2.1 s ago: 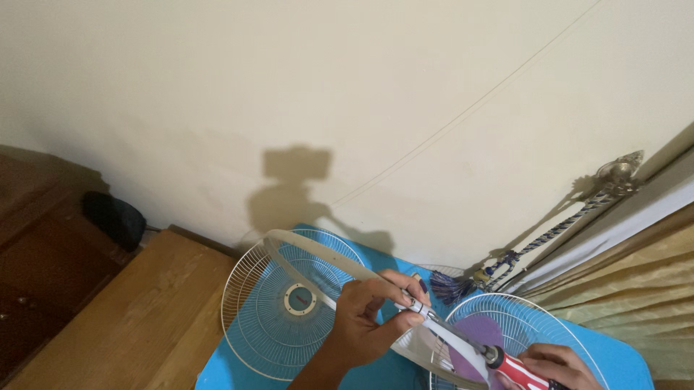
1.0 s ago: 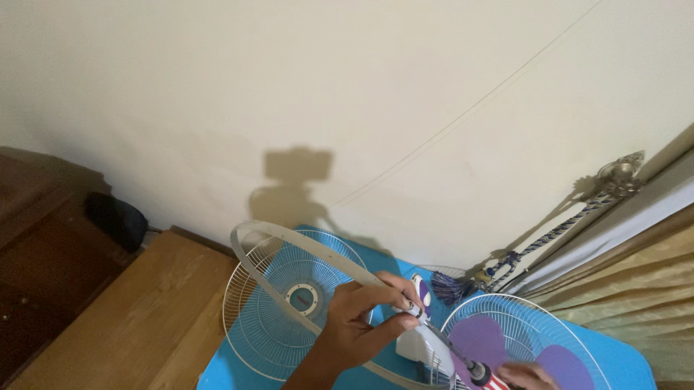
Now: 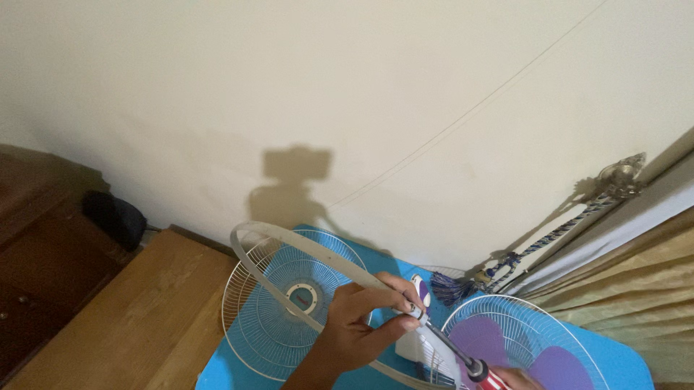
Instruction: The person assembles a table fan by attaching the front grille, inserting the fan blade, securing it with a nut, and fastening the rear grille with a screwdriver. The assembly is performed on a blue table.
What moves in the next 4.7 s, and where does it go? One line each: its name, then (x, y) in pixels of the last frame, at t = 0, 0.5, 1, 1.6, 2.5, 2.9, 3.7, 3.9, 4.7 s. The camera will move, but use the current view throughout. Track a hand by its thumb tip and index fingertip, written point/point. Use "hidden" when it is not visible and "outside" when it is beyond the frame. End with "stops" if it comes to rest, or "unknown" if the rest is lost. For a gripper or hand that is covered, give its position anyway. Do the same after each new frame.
gray plastic fan guard ring: (342, 265) (343, 257) (342, 248) (343, 246) (349, 249) stops
screwdriver with red and white handle: (477, 369) (471, 362) (465, 357) (465, 356) (463, 363) stops
left hand: (413, 320)/(403, 311) (411, 311)/(404, 303) (410, 303)/(405, 293) (408, 301)/(405, 293) (416, 306)/(410, 298) stops
right hand: (479, 385)/(476, 364) (480, 388)/(473, 364) (477, 387)/(477, 364) (474, 387)/(471, 361) (479, 378)/(471, 355) (482, 377)/(472, 356) (476, 380)/(470, 365) (479, 383)/(481, 366) (475, 371)/(472, 359)

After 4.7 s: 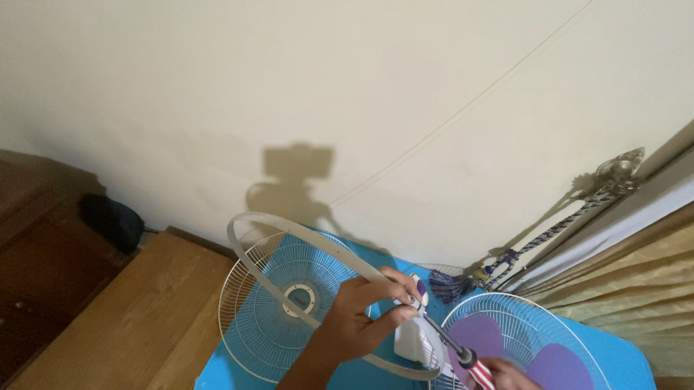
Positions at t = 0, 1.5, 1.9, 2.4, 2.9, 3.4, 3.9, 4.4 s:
left hand: (412, 312)/(408, 301) (413, 315)/(411, 306) (416, 315)/(413, 306) (415, 308)/(410, 300) (414, 311)/(407, 302) (411, 310)/(406, 304) (410, 313)/(405, 306) (417, 327)/(404, 311)
right hand: (475, 366)/(472, 355) (476, 381)/(486, 362) (482, 378)/(476, 361) (467, 382)/(477, 358) (469, 374)/(490, 360) (475, 376)/(495, 366) (487, 381)/(495, 363) (487, 385)/(485, 354)

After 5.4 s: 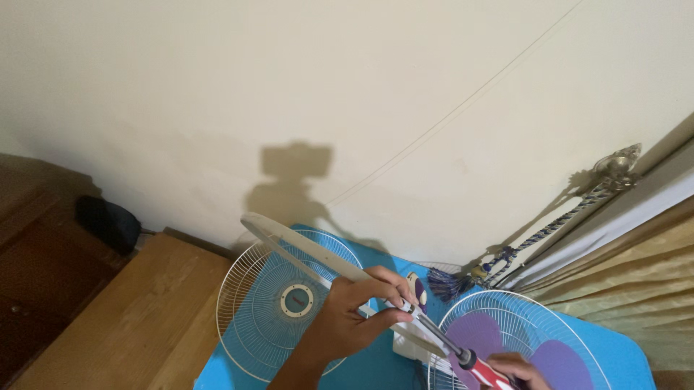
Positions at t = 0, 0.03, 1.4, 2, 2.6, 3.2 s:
left hand: (411, 321)/(398, 309) (411, 320)/(398, 309) (410, 322)/(398, 308) (411, 322)/(398, 310) (409, 321)/(393, 292) (409, 323)/(393, 297)
right hand: (489, 383)/(489, 358) (487, 381)/(484, 355) (486, 373)/(484, 345) (488, 371)/(477, 349) (480, 382)/(474, 354) (485, 376)/(482, 356)

